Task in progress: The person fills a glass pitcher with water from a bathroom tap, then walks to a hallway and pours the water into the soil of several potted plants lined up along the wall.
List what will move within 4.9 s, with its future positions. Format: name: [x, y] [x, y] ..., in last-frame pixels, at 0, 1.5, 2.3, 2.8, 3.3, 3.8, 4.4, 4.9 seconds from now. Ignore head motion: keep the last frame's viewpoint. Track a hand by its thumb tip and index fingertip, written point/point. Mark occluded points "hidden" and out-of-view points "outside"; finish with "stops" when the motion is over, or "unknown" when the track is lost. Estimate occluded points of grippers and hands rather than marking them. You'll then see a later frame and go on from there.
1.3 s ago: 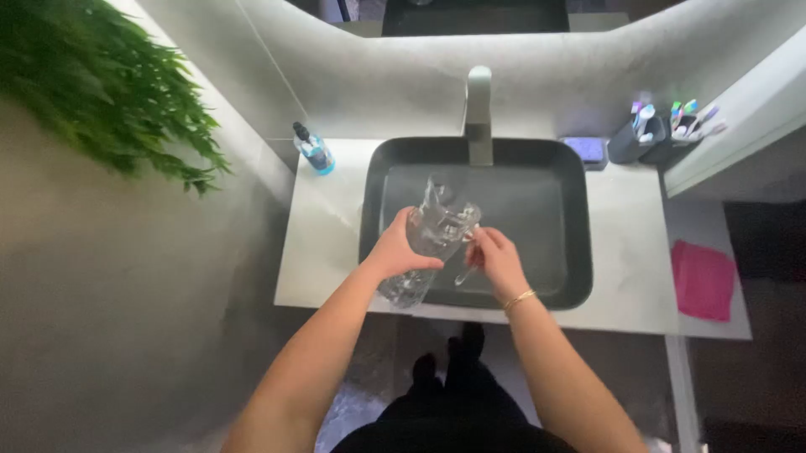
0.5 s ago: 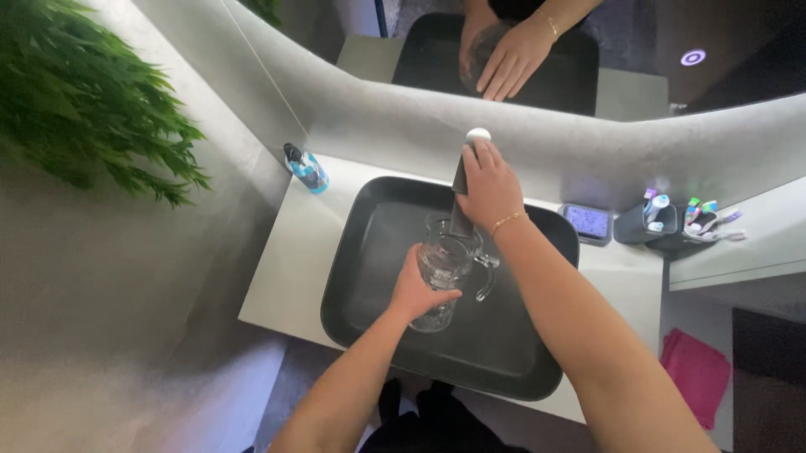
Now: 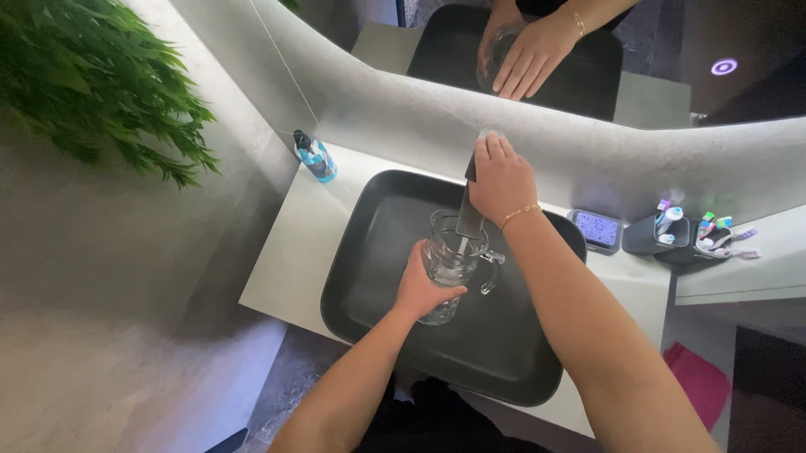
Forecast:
clear glass pitcher: [450, 264] [458, 265] [462, 268] [460, 270] stops
left hand: [466, 291]/[425, 242] [476, 296]/[437, 245] [480, 294]/[439, 244] [480, 295]/[440, 246] [481, 295]/[440, 246] [481, 296]/[441, 245] stops
right hand: [475, 179]/[480, 140] [511, 251]/[496, 267] [506, 252]/[502, 270] [503, 252]/[501, 271] [504, 252]/[500, 271] stops

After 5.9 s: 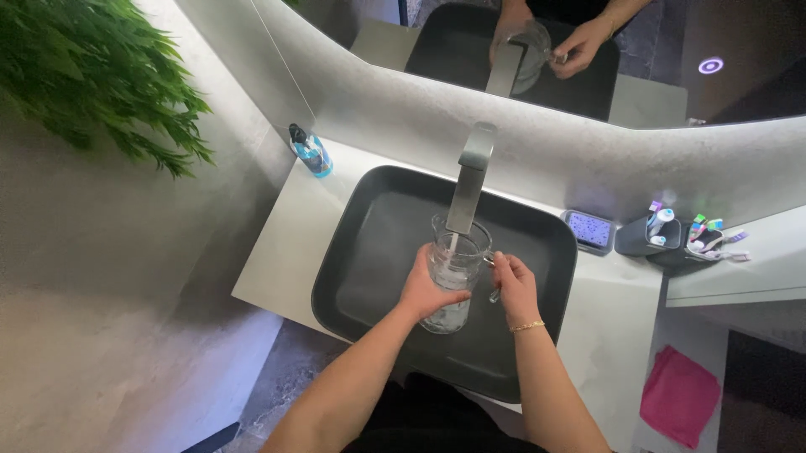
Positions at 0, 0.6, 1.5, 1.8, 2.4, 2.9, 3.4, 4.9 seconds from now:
right hand: [499, 253]/[492, 264] [498, 254]/[489, 267] [498, 253]/[489, 265] [500, 253]/[491, 266] [500, 251]/[491, 261] [500, 250]/[491, 262] [514, 221]/[514, 215] [480, 149]/[480, 166]

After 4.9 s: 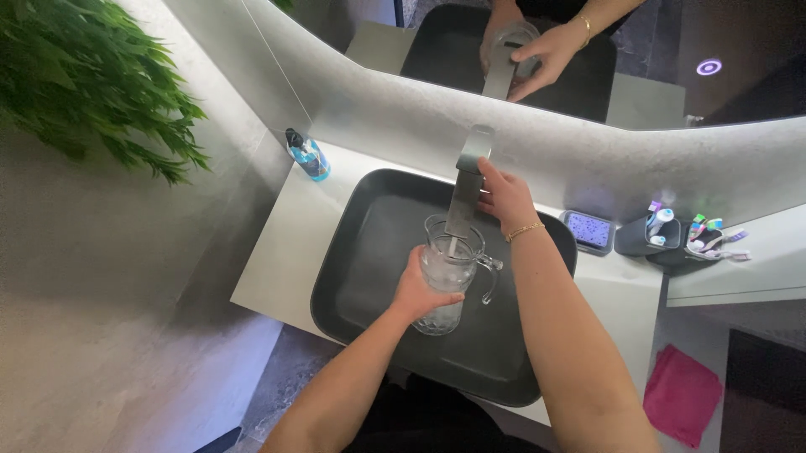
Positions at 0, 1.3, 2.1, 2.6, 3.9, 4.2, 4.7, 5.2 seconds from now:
clear glass pitcher: [446, 273] [445, 270] [423, 294] [313, 363] outside outside outside outside
left hand: [463, 298]/[424, 249] [462, 300]/[422, 247] [437, 325]/[394, 269] [327, 413]/[281, 342] outside outside outside outside
right hand: [478, 156]/[479, 171] [468, 179]/[478, 169] [489, 264]/[484, 272] [356, 339]/[357, 367] outside outside outside outside

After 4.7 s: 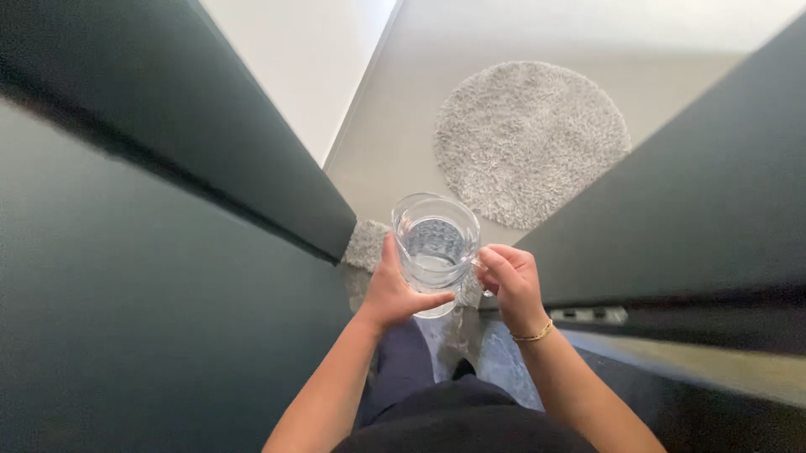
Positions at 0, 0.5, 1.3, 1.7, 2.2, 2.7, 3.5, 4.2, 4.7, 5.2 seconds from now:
clear glass pitcher: [436, 250] [424, 57] outside outside outside outside outside outside outside outside
left hand: [454, 300]/[403, 229] [420, 91]/[408, 39] outside outside outside outside outside outside outside outside
right hand: [483, 252]/[485, 272] [459, 65]/[454, 82] outside outside outside outside outside outside outside outside

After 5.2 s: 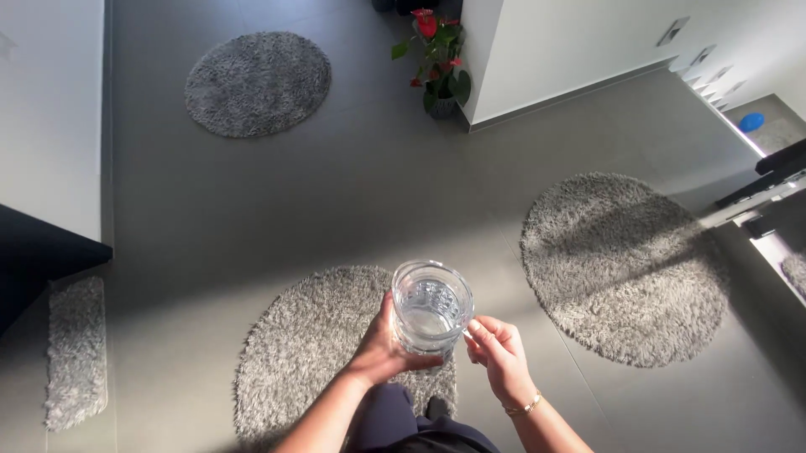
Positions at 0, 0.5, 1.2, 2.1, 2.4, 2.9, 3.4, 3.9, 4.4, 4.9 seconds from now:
clear glass pitcher: [429, 310] [399, 133] [387, 12] outside outside [419, 8] [430, 57] [439, 104] stops
left hand: [440, 362]/[393, 286] [397, 141]/[393, 118] [384, 21]/[382, 3] outside outside outside [420, 59]/[427, 61] [435, 97]/[437, 98] [428, 102]/[431, 98] [426, 89]/[428, 86]
right hand: [470, 324]/[479, 351] [427, 156]/[437, 175] [405, 27]/[408, 39] outside outside [416, 13]/[408, 14] [426, 63]/[420, 64] [440, 110]/[436, 112] [445, 112]/[441, 115] [450, 107]/[446, 110]

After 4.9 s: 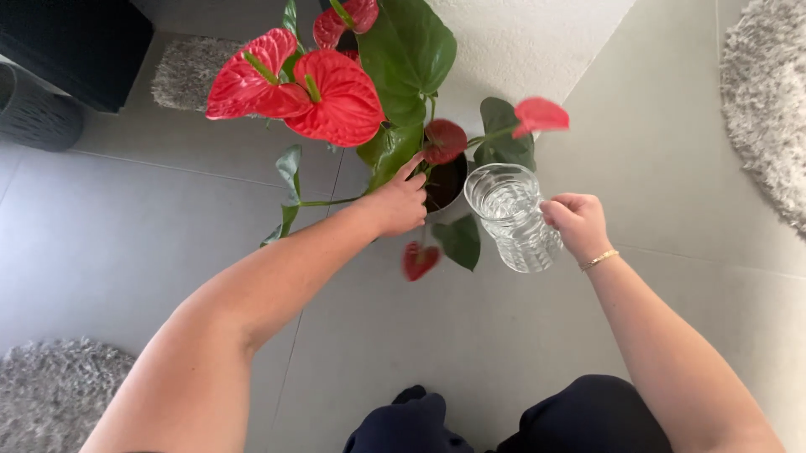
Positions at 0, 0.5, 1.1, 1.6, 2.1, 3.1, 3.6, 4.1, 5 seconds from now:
left hand: [424, 223]/[415, 209] [428, 201]/[426, 191] [418, 195]/[420, 186] [417, 196]/[420, 187] [415, 195]/[420, 186] [409, 190]/[417, 182] [410, 189]/[418, 181] stops
right hand: [545, 209]/[551, 226] [520, 199]/[524, 213] [506, 199]/[515, 207] [497, 199]/[509, 200] [492, 198]/[504, 200] stops

